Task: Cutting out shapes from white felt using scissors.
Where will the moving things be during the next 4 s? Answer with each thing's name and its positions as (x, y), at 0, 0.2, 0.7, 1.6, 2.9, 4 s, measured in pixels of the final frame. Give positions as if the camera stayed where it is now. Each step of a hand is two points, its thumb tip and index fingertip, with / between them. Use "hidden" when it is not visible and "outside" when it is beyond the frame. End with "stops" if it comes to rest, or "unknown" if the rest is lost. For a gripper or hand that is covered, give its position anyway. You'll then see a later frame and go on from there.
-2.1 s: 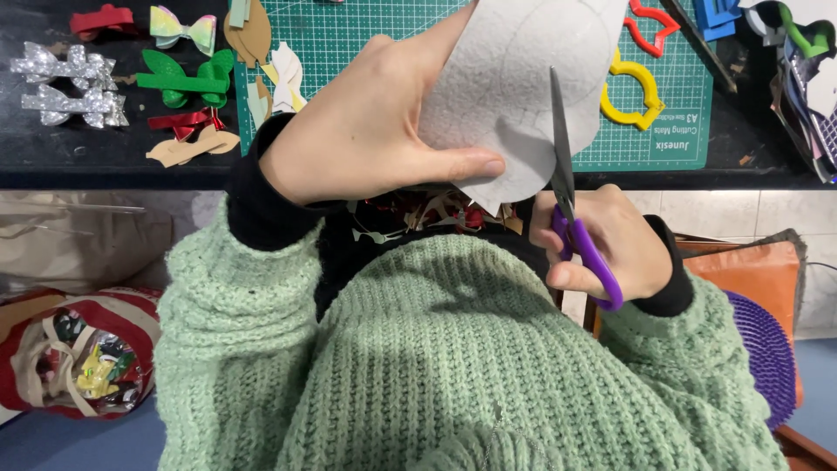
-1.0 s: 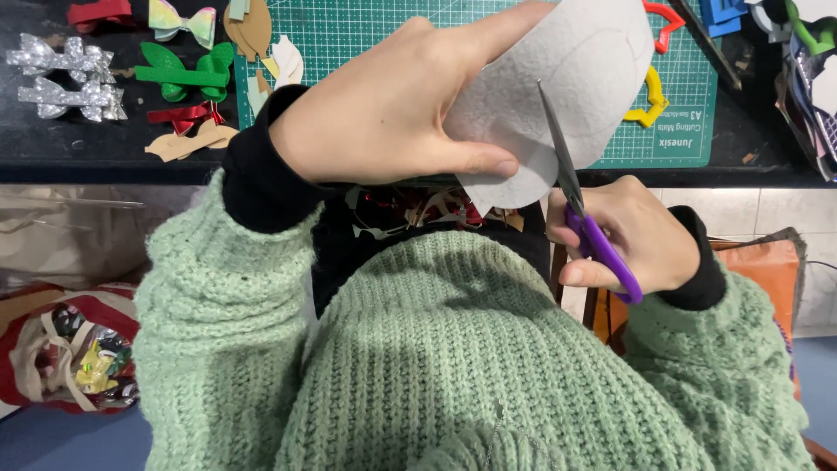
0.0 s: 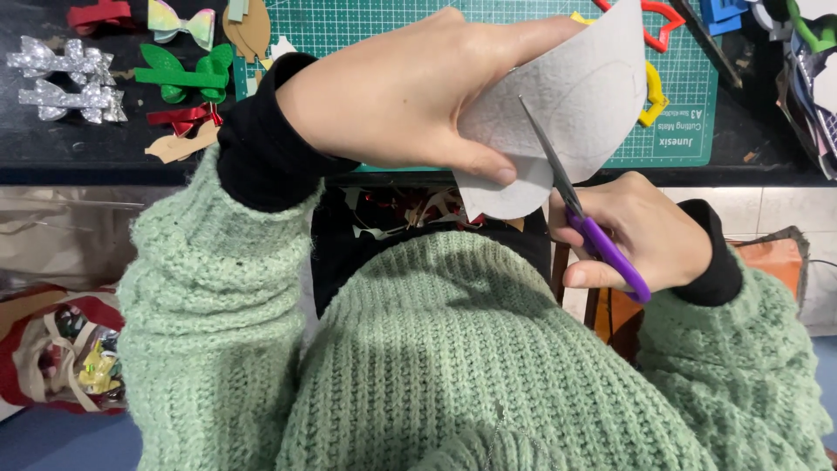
purple-handled scissors: (570, 196) (569, 197) (566, 184) (555, 178) (571, 167) (562, 172)
white felt sheet: (556, 107) (554, 108) (554, 101) (539, 101) (546, 125) (541, 131)
left hand: (505, 175)/(586, 15) (504, 167)/(577, 16) (542, 154)/(540, 54) (532, 159)/(504, 32) (542, 136)/(531, 133) (539, 153)/(534, 146)
right hand: (564, 283)/(586, 243) (562, 281)/(588, 243) (558, 271)/(537, 234) (519, 250)/(502, 171) (541, 252)/(500, 175) (538, 251)/(497, 186)

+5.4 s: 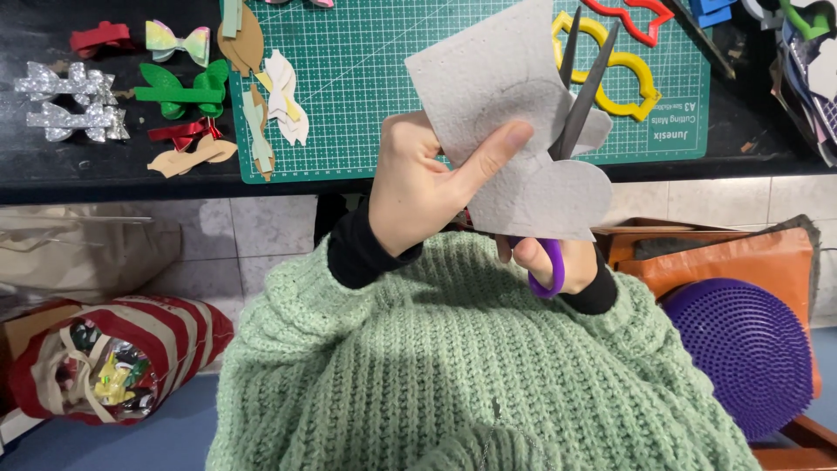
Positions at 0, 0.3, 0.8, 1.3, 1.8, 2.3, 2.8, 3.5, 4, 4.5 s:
purple-handled scissors: (555, 173) (550, 174) (552, 170) (555, 176) (555, 174) (559, 179) (563, 176) (570, 181) (578, 184) (586, 182)
white felt sheet: (510, 124) (510, 120) (509, 117) (510, 107) (515, 107) (516, 104) (522, 115) (526, 125) (530, 126) (530, 140)
left hand: (523, 141)/(514, 130) (524, 136)/(519, 129) (522, 139)/(507, 139) (524, 135)/(515, 128) (527, 135)/(516, 125) (525, 132)/(510, 127) (530, 139)/(514, 127) (531, 137)/(511, 125) (529, 144)/(505, 127) (541, 159)/(512, 133)
right hand: (523, 251)/(497, 221) (525, 252)/(495, 210) (535, 252)/(500, 226) (527, 254)/(515, 236) (536, 255)/(517, 235) (528, 257)/(536, 235) (545, 261)/(530, 224) (558, 272)/(553, 228) (561, 267)/(573, 227) (573, 270)/(577, 211)

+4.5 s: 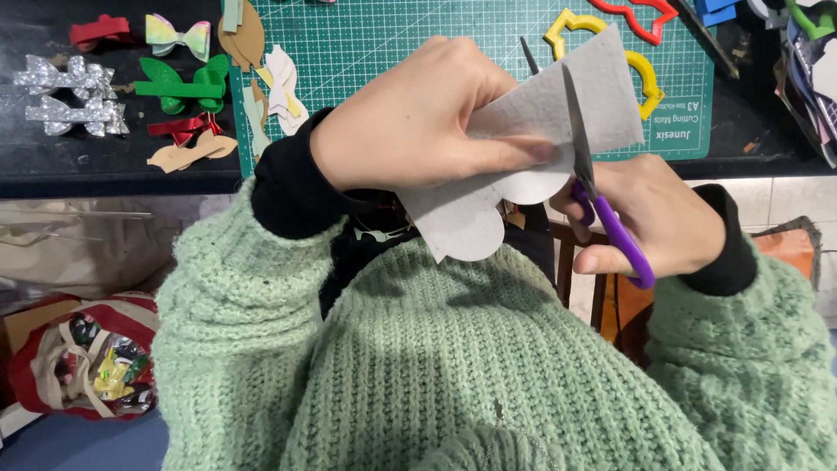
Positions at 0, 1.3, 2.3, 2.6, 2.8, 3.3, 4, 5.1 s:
purple-handled scissors: (586, 181) (575, 158) (575, 163) (568, 175) (569, 173) (567, 179) (537, 173) (548, 177)
white felt sheet: (530, 137) (553, 126) (540, 130) (496, 149) (496, 147) (489, 144) (505, 88) (533, 72)
left hand: (541, 157)/(512, 131) (555, 137)/(538, 135) (525, 144)/(525, 129) (503, 152)/(490, 124) (502, 151)/(486, 120) (491, 152)/(469, 127) (510, 137)/(510, 143) (521, 119)/(493, 133)
right hand: (572, 269)/(576, 210) (546, 252)/(512, 152) (547, 246)/(532, 219) (558, 262)/(573, 221) (555, 258)/(576, 223) (551, 256)/(580, 231) (501, 232)/(516, 226) (527, 259)/(548, 226)

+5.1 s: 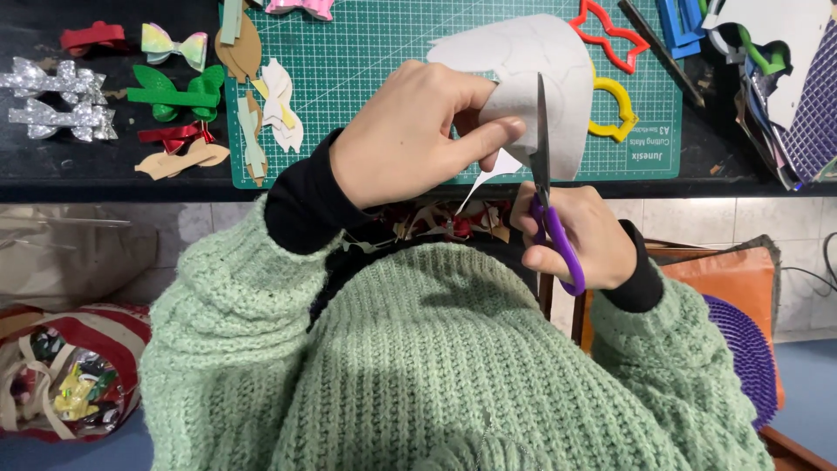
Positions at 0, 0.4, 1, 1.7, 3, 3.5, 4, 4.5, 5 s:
white felt sheet: (530, 85) (534, 84) (540, 75) (520, 89) (499, 83) (501, 78) (512, 78) (525, 74) (548, 71)
left hand: (518, 129)/(490, 142) (520, 130)/(492, 139) (529, 127)/(507, 143) (525, 149)/(482, 186) (516, 143)/(509, 121) (515, 143)/(499, 118) (519, 154)/(508, 126) (516, 145)/(498, 102) (525, 141)/(513, 48)
right hand: (521, 264)/(540, 233) (519, 262)/(543, 236) (522, 261)/(534, 239) (523, 262)/(497, 227) (527, 259)/(514, 231) (526, 261)/(528, 242) (535, 264)/(526, 238) (528, 264)/(539, 245) (540, 259)/(526, 229)

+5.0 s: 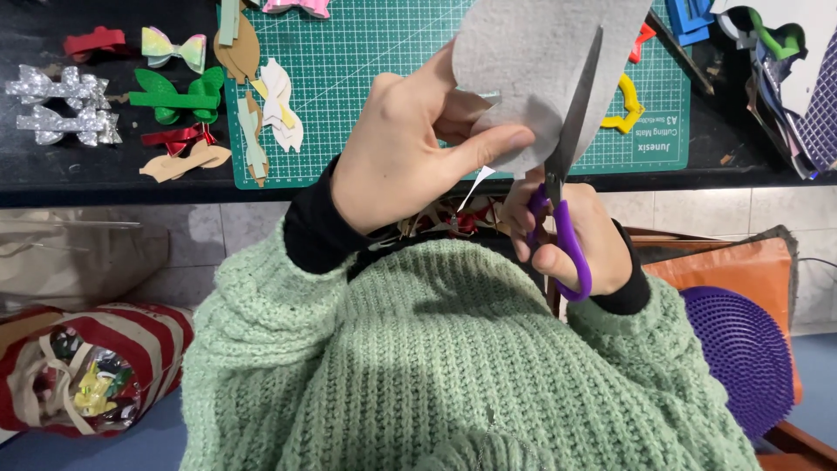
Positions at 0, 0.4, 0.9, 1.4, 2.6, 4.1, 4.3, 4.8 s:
purple-handled scissors: (555, 181) (555, 184) (555, 183) (560, 185) (578, 177) (587, 172) (582, 169) (548, 174)
white felt sheet: (543, 68) (547, 69) (563, 77) (567, 79) (589, 89) (586, 101) (574, 99) (550, 103)
left hand: (521, 140)/(507, 45) (517, 136)/(514, 38) (529, 134)/(531, 20) (515, 138)/(525, 14) (524, 130)/(553, 6) (528, 122)/(582, 16) (526, 111)/(556, 1) (534, 119)/(523, 101)
right hand: (538, 259)/(526, 228) (533, 262)/(543, 240) (541, 264)/(538, 231) (537, 267)/(557, 239) (554, 263)/(591, 229) (569, 255)/(597, 219) (560, 255)/(583, 223) (518, 247)/(527, 228)

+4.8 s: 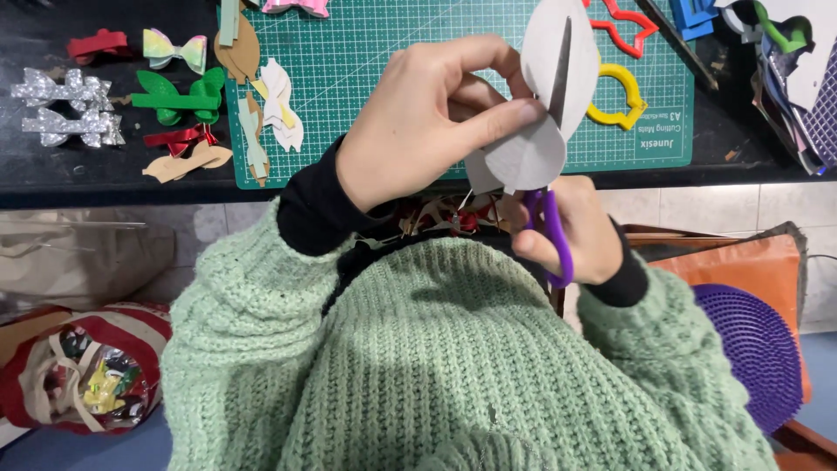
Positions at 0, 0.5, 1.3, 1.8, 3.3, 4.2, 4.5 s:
white felt sheet: (547, 98) (540, 101) (547, 104) (551, 103) (567, 94) (571, 95) (562, 90)
left hand: (531, 114)/(520, 96) (527, 127)/(522, 106) (525, 133)/(524, 115) (524, 134)/(524, 112) (519, 130)/(520, 86) (522, 122)/(528, 99) (519, 114)/(530, 96)
right hand: (516, 243)/(526, 225) (508, 246)/(493, 224) (511, 248)/(504, 223) (511, 245)/(504, 220) (524, 249)/(484, 210) (525, 244)/(487, 199) (525, 242)/(498, 210)

